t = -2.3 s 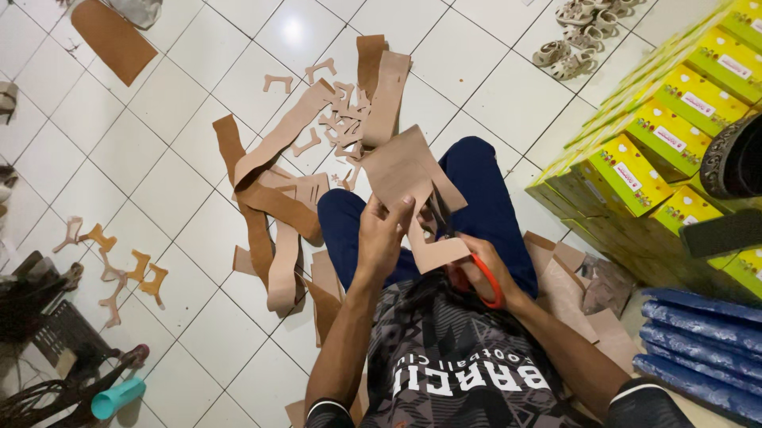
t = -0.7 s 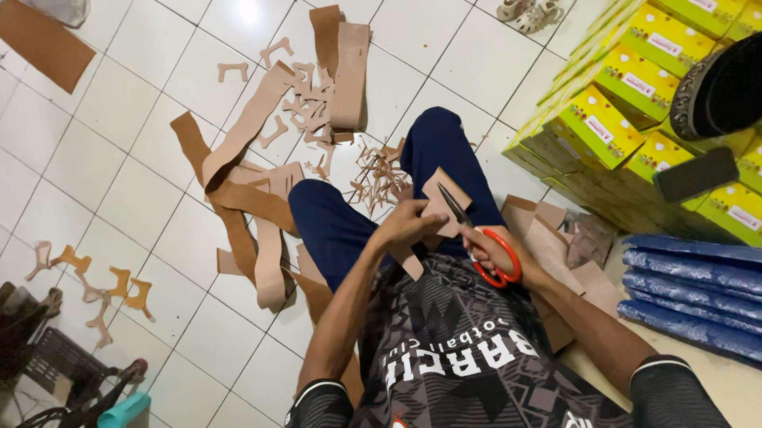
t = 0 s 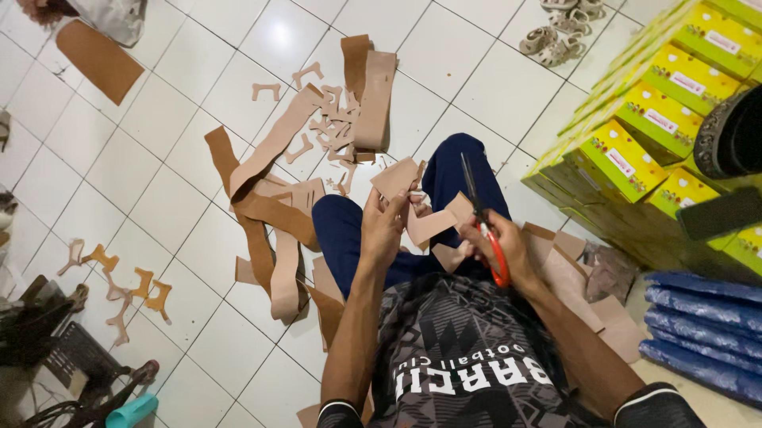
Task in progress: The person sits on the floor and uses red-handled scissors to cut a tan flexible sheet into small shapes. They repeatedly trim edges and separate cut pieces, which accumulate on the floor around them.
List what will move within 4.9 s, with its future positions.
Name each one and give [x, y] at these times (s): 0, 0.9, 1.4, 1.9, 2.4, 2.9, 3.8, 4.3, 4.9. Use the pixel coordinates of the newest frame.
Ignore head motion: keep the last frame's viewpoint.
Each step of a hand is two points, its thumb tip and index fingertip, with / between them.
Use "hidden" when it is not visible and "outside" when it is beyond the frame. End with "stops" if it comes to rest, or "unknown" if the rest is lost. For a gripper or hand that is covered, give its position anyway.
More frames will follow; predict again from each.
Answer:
red-handled scissors: [482, 222] [443, 231] [440, 229] [440, 236] [446, 238] [451, 240] [451, 239] [455, 245] [460, 247]
tan sheet piece, U-shaped: [417, 216] [356, 183] [359, 159] [394, 161] [397, 168] [423, 192] [420, 191] [421, 198] [424, 198]
left hand: [404, 190]/[406, 180] [386, 196]/[389, 185] [361, 181]/[352, 157] [383, 196]/[375, 162] [390, 199]/[384, 166] [407, 209]/[408, 194] [416, 214]/[415, 207] [413, 208]/[403, 183] [421, 208]/[406, 180]
right hand: [462, 228]/[468, 227] [435, 236]/[433, 245] [431, 240]/[431, 240] [426, 248]/[422, 236] [433, 245]/[449, 259] [435, 245]/[434, 251] [441, 244]/[437, 257] [438, 247]/[429, 247] [445, 247]/[442, 256]

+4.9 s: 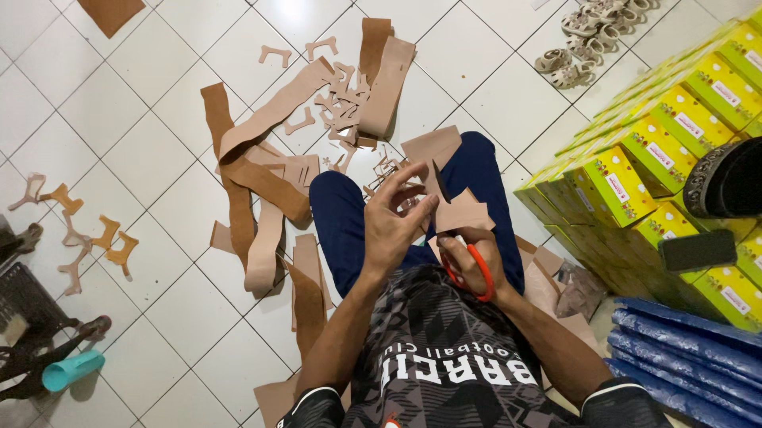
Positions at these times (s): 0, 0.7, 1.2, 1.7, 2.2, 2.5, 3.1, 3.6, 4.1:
red-handled scissors: [460, 243] [463, 237] [463, 241] [460, 237] [463, 243] [461, 242] [461, 236] [463, 238] [473, 204]
tan sheet piece, U-shaped: [437, 187] [445, 198] [450, 222] [456, 223] [475, 200] [477, 200] [398, 223] [399, 237] [421, 252]
left hand: [433, 196]/[422, 166] [439, 198]/[429, 167] [429, 194]/[433, 178] [425, 197]/[423, 181] [431, 197]/[427, 184] [433, 197]/[431, 185] [415, 201]/[410, 193] [418, 206]/[417, 201] [423, 210]/[421, 204]
right hand: [445, 240]/[440, 249] [447, 231]/[441, 239] [447, 241]/[438, 237] [447, 236]/[434, 244] [448, 230]/[454, 256] [448, 229]/[454, 262] [449, 243]/[443, 232] [454, 244]/[446, 245] [463, 208]/[451, 207]

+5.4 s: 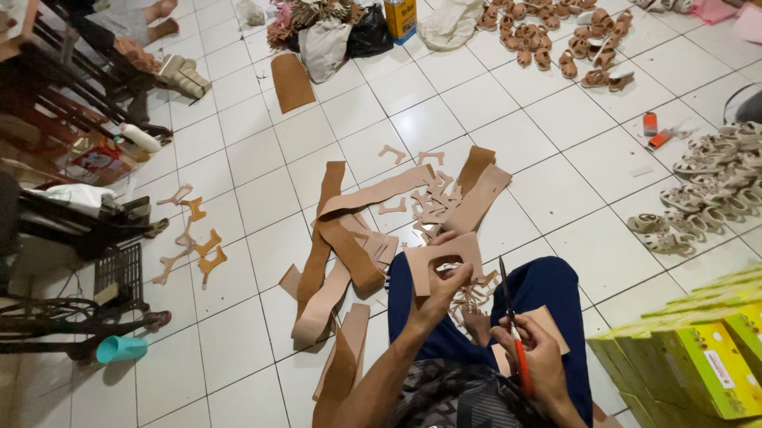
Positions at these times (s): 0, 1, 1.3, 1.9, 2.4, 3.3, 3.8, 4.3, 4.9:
red-handled scissors: [514, 331] [511, 339] [513, 340] [520, 352] [524, 355] [517, 332] [519, 332] [521, 338] [527, 335]
tan sheet piece, U-shaped: [442, 250] [456, 274] [461, 276] [475, 302] [480, 308] [488, 295] [489, 294] [488, 303] [489, 310]
left hand: [469, 265]/[455, 234] [487, 289]/[477, 256] [491, 291]/[482, 259] [496, 305]/[494, 303] [499, 311]/[495, 300] [507, 298]/[500, 282] [511, 295]/[505, 281] [510, 300]/[504, 290] [512, 304]/[508, 296]
right hand: [497, 332]/[499, 325] [504, 340]/[488, 330] [502, 341]/[506, 364] [504, 347]/[495, 355] [509, 349]/[505, 367] [507, 328]/[509, 351] [508, 323]/[513, 344] [509, 332]/[511, 354] [514, 333]/[509, 349]

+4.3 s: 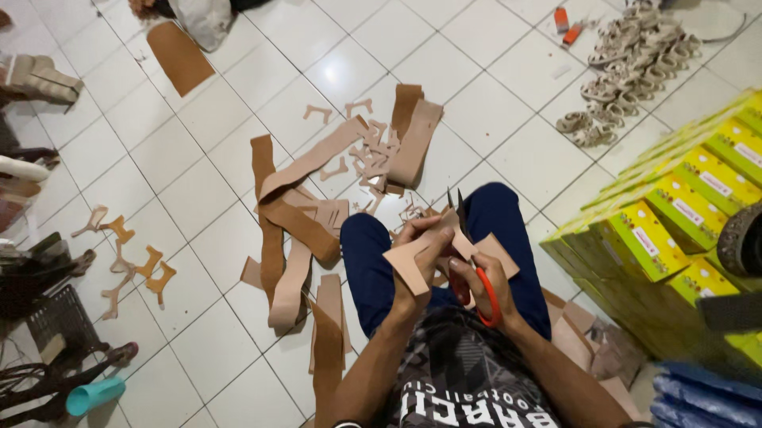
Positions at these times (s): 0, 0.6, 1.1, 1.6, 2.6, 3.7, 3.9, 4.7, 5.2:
red-handled scissors: [468, 264] [472, 260] [471, 254] [474, 260] [471, 275] [475, 275] stops
tan sheet piece, U-shaped: [426, 241] [428, 248] [425, 234] [414, 212] [433, 197] [447, 226] [451, 231] [458, 256] [461, 260]
left hand: [446, 232]/[439, 223] [449, 235]/[444, 228] [447, 233]/[443, 217] [439, 224]/[435, 206] [432, 226]/[432, 206] [447, 234]/[442, 213] [453, 241]/[447, 218] [445, 235]/[437, 216] [447, 240]/[440, 223]
right hand: [455, 262]/[462, 281] [459, 262]/[459, 278] [464, 256]/[460, 271] [461, 261]/[451, 259] [458, 278]/[454, 281] [459, 273]/[452, 280] [464, 273]/[466, 291] [461, 274]/[451, 270] [459, 275]/[457, 286]

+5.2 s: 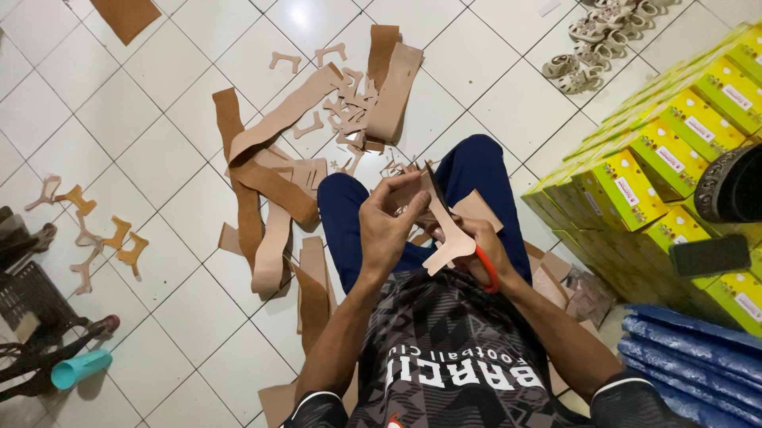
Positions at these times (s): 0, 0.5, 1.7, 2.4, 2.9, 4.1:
tan sheet piece, U-shaped: [442, 216] [448, 220] [412, 211] [392, 204] [394, 205] [410, 211]
right hand: [440, 232]/[438, 243] [437, 229]/[430, 227] [437, 222]/[433, 231] [437, 229]/[425, 218] [438, 236]/[446, 247] [443, 231]/[441, 251]

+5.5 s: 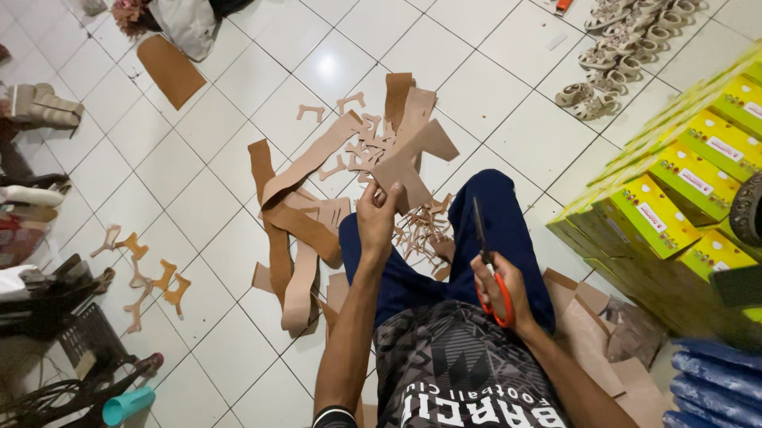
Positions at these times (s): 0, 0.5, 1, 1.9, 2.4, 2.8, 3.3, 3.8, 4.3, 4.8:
red-handled scissors: [488, 263] [467, 256] [468, 261] [465, 269] [469, 273] [466, 275] [477, 277] stops
tan sheet piece, wide and notched: [411, 160] [400, 191] [414, 204] [448, 191] [454, 200] [454, 211] [466, 224] [466, 221] [455, 225] [458, 225]
left hand: [397, 184]/[392, 175] [417, 213]/[413, 202] [435, 224]/[423, 212] [425, 224]/[418, 190] [430, 233]/[424, 199] [423, 228]/[424, 214] [438, 241]/[440, 230] [442, 242]/[444, 232] [439, 236]/[432, 214] [447, 243]/[440, 216]
right hand: [476, 262]/[477, 272] [455, 259]/[449, 258] [455, 261]/[456, 271] [456, 274]/[449, 274] [456, 279]/[466, 293] [458, 283]/[452, 278] [465, 276]/[466, 292] [462, 272]/[466, 290] [464, 280]/[458, 285] [463, 275]/[464, 289]

